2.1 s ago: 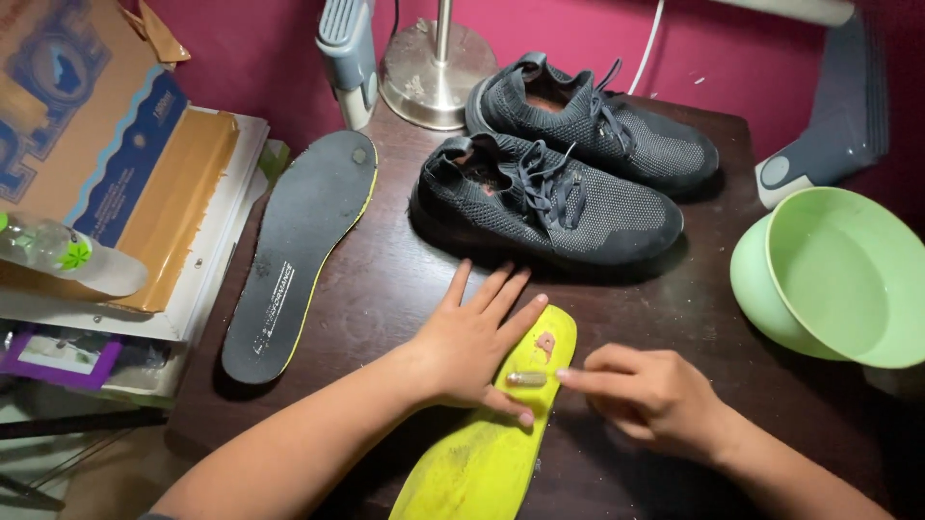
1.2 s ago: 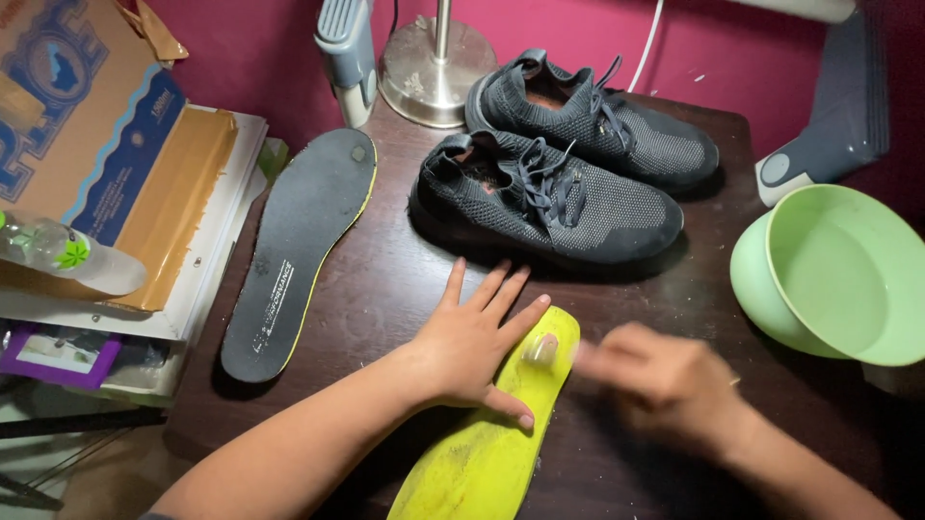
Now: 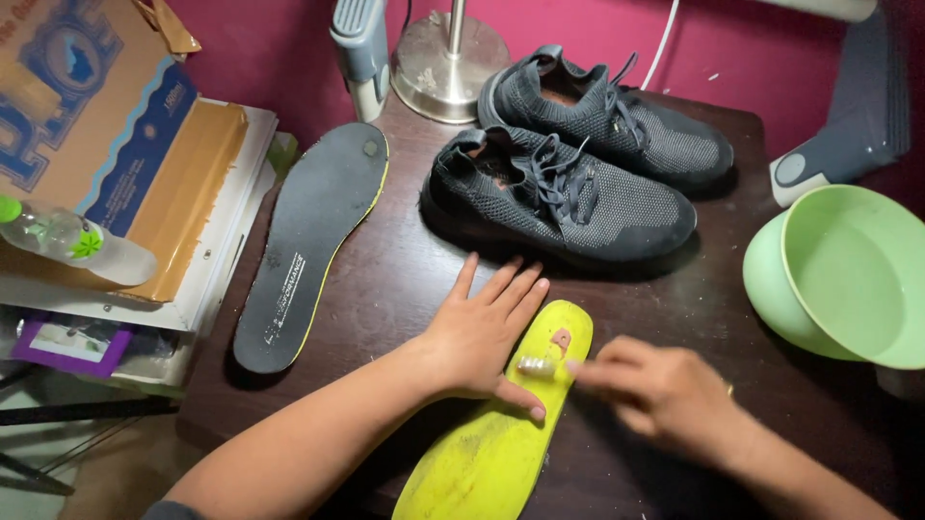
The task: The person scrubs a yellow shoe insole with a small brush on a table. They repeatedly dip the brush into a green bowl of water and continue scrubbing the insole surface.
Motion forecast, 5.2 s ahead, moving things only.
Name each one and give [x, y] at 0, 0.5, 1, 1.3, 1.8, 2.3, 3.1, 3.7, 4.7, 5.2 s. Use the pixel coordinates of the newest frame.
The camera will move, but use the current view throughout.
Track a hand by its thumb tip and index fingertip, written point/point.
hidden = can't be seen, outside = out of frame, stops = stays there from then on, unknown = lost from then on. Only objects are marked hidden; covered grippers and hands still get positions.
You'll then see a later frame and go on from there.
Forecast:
yellow shoe insole: [503, 429] [503, 428] [503, 426] [503, 427] [504, 425] [503, 426] [505, 424] [500, 416] [482, 410] [485, 405]
small yellow toothbrush: [555, 368] [597, 305] [574, 338] [557, 359] [607, 295] [563, 348] [610, 290] [595, 299] [606, 293] [575, 326]
left hand: [543, 421]/[542, 279] [544, 416]/[543, 278] [542, 421]/[541, 278] [543, 421]/[541, 277] [544, 417]/[543, 277] [544, 418]/[542, 279] [547, 414]/[541, 284] [543, 407]/[543, 284] [528, 403]/[542, 288] [526, 402]/[546, 285]
right hand: [606, 395]/[571, 374] [650, 347]/[612, 310] [631, 367]/[587, 340] [608, 387]/[571, 363] [650, 334]/[622, 299] [615, 378]/[573, 351] [656, 327]/[626, 300] [632, 328]/[608, 305] [643, 324]/[616, 303] [627, 345]/[589, 326]

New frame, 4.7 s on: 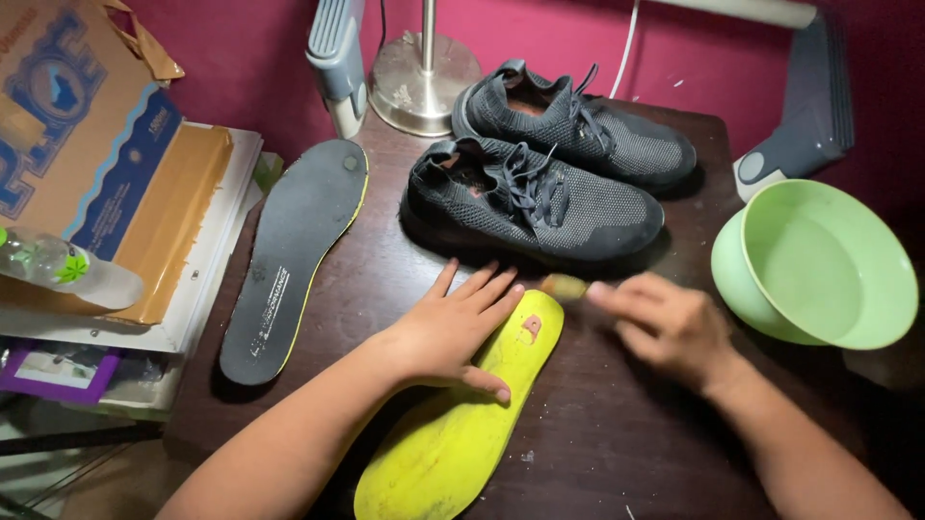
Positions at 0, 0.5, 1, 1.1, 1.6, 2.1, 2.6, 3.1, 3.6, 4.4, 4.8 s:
yellow shoe insole: [465, 410] [469, 405] [466, 428] [464, 433] [465, 424] [462, 442] [543, 485] [522, 469] [526, 410] [515, 392] [507, 404]
small yellow toothbrush: [580, 290] [553, 324] [591, 277] [583, 292] [575, 307] [579, 314] [587, 299] [587, 297] [589, 295] [594, 301] [561, 315]
left hand: [509, 401]/[519, 289] [508, 401]/[522, 286] [494, 436]/[544, 319] [497, 437]/[557, 335] [518, 384]/[540, 321] [494, 466]/[553, 348] [543, 446]/[591, 438] [510, 425]/[533, 402] [564, 500]/[612, 494] [503, 395]/[523, 306] [484, 415]/[499, 291]
right hand: [616, 318]/[590, 299] [604, 340]/[566, 323] [628, 303]/[610, 281] [619, 317]/[601, 296] [608, 325]/[590, 307] [610, 327]/[593, 313] [618, 318]/[602, 301] [616, 318]/[602, 298] [620, 316]/[605, 295] [613, 317]/[605, 304] [604, 341]/[571, 330]

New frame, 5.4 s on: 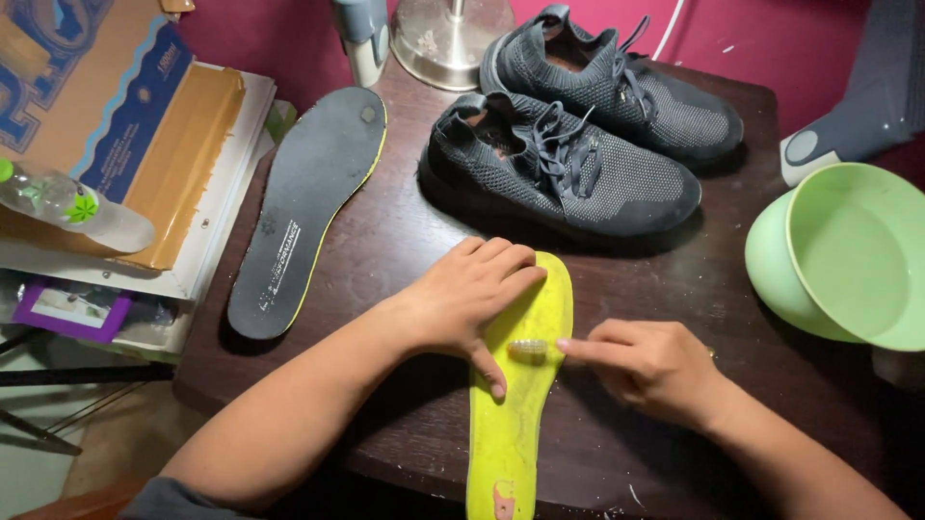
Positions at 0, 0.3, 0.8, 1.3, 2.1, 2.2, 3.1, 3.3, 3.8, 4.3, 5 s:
yellow shoe insole: [516, 390] [515, 398] [516, 391] [511, 398] [512, 398] [510, 400] [538, 396] [536, 395] [538, 393] stops
small yellow toothbrush: [545, 347] [559, 330] [573, 316] [596, 273] [583, 278] [582, 283] [606, 257] [547, 318] [578, 280] [560, 310] [613, 258]
left hand: [499, 401]/[536, 274] [508, 400]/[544, 273] [500, 385]/[537, 256] [493, 393]/[544, 257] [497, 392]/[546, 257] [494, 393]/[545, 257] [527, 391]/[537, 242] [525, 387]/[536, 243] [528, 391]/[536, 243] [536, 390]/[536, 249] [538, 389]/[539, 249]
right hand: [602, 355]/[560, 348] [606, 361]/[573, 335] [631, 337]/[588, 313] [638, 305]/[610, 277] [623, 309]/[594, 281] [622, 315]/[595, 287] [645, 293]/[621, 259] [587, 346]/[561, 322] [617, 298]/[593, 281] [602, 326]/[578, 319] [652, 292]/[627, 269]

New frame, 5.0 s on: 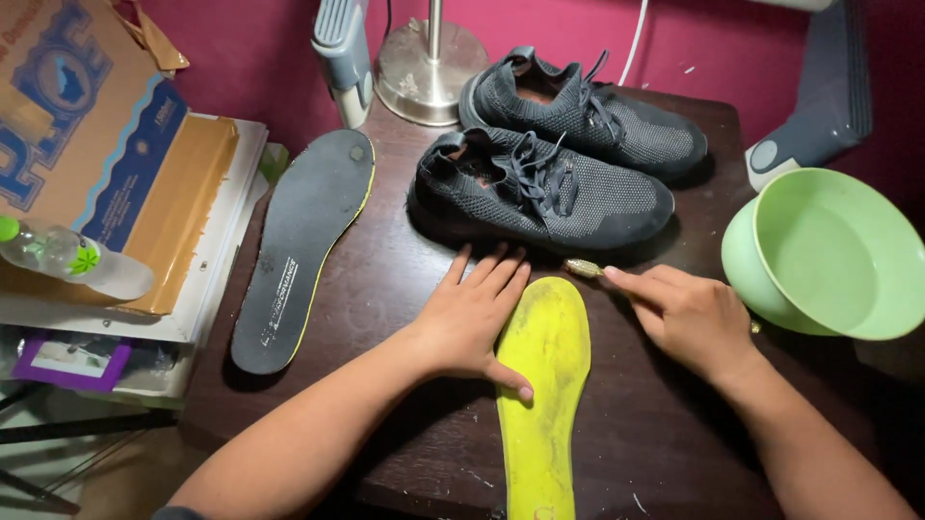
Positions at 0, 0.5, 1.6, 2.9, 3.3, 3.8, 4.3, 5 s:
small yellow toothbrush: [597, 272] [546, 333] [583, 289] [576, 286] [554, 318] [577, 269] [594, 280] [598, 284]
left hand: [535, 403]/[526, 268] [527, 406]/[525, 265] [522, 394]/[519, 271] [524, 401]/[519, 268] [526, 395]/[519, 268] [526, 392]/[518, 270] [544, 425]/[573, 361] [485, 411]/[548, 332]
right hand: [637, 301]/[612, 281] [591, 355]/[558, 337] [623, 307]/[593, 295] [622, 325]/[588, 286] [598, 344]/[569, 321] [615, 302]/[590, 279] [627, 292]/[606, 286] [631, 308]/[615, 283]

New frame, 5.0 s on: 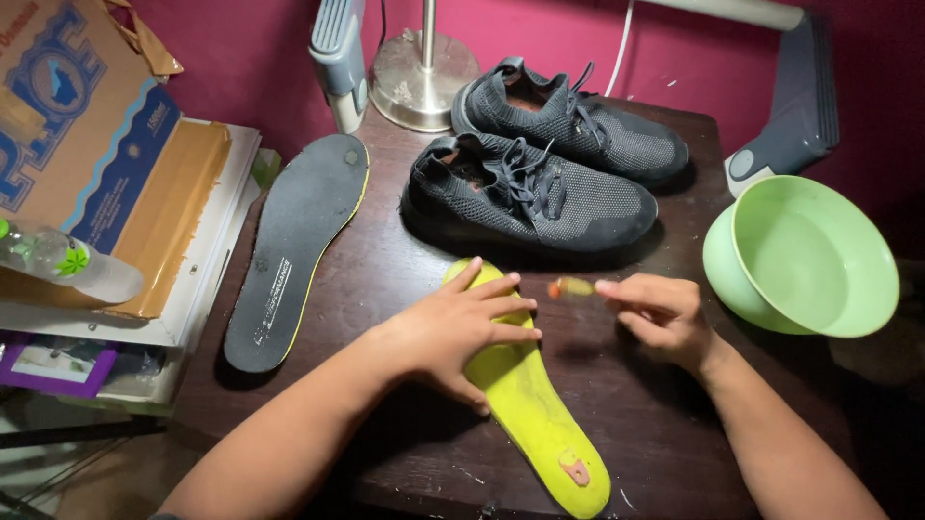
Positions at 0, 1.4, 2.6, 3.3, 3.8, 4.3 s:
yellow shoe insole: [526, 394] [519, 378] [526, 329] stops
small yellow toothbrush: [588, 289] [553, 360] [539, 333] [527, 337] [579, 289] [565, 302]
left hand: [478, 413]/[540, 336] [476, 396]/[526, 301] [537, 381]/[478, 307] stops
right hand: [620, 312]/[604, 288] [591, 365]/[562, 353] [578, 374]/[545, 332] [557, 379]/[533, 338] [604, 334]/[588, 295] [588, 349]/[571, 307]

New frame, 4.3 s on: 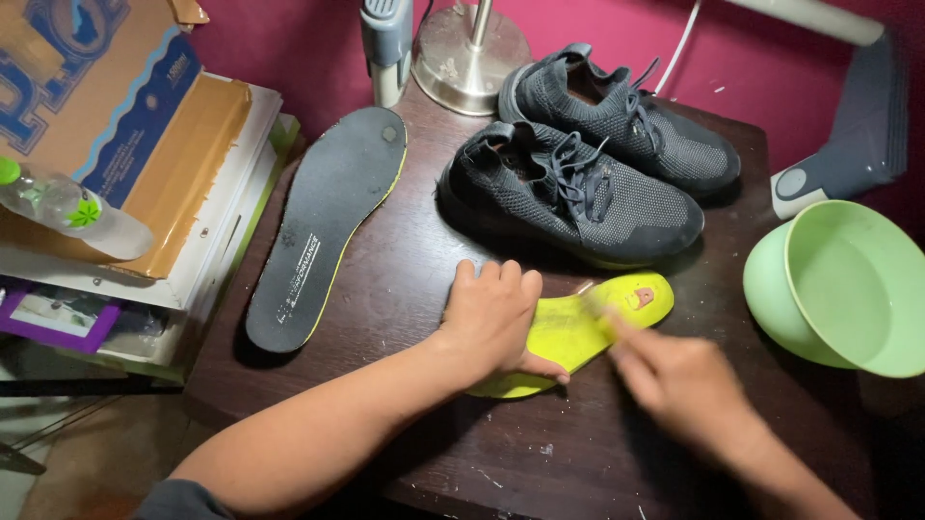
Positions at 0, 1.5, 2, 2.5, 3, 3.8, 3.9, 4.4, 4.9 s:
yellow shoe insole: [562, 332] [563, 332] [564, 332] [562, 332] [553, 343] [584, 332] [590, 333] stops
small yellow toothbrush: [600, 308] [623, 291] [619, 291] [597, 307] [595, 309] [634, 295] [572, 339] [589, 329] [591, 320]
left hand: [567, 385]/[515, 301] [568, 385]/[514, 303] [566, 385]/[515, 302] [566, 383]/[516, 301] [541, 387]/[514, 297] [567, 387]/[530, 304] [570, 384]/[533, 305] [569, 379]/[539, 304] [566, 375]/[539, 302]
right hand: [619, 359]/[605, 314] [644, 335]/[633, 291] [638, 343]/[626, 295] [618, 357]/[607, 312] [618, 360]/[610, 315] [652, 345]/[647, 304] [596, 390]/[580, 344] [611, 370]/[593, 336] [615, 367]/[599, 335]

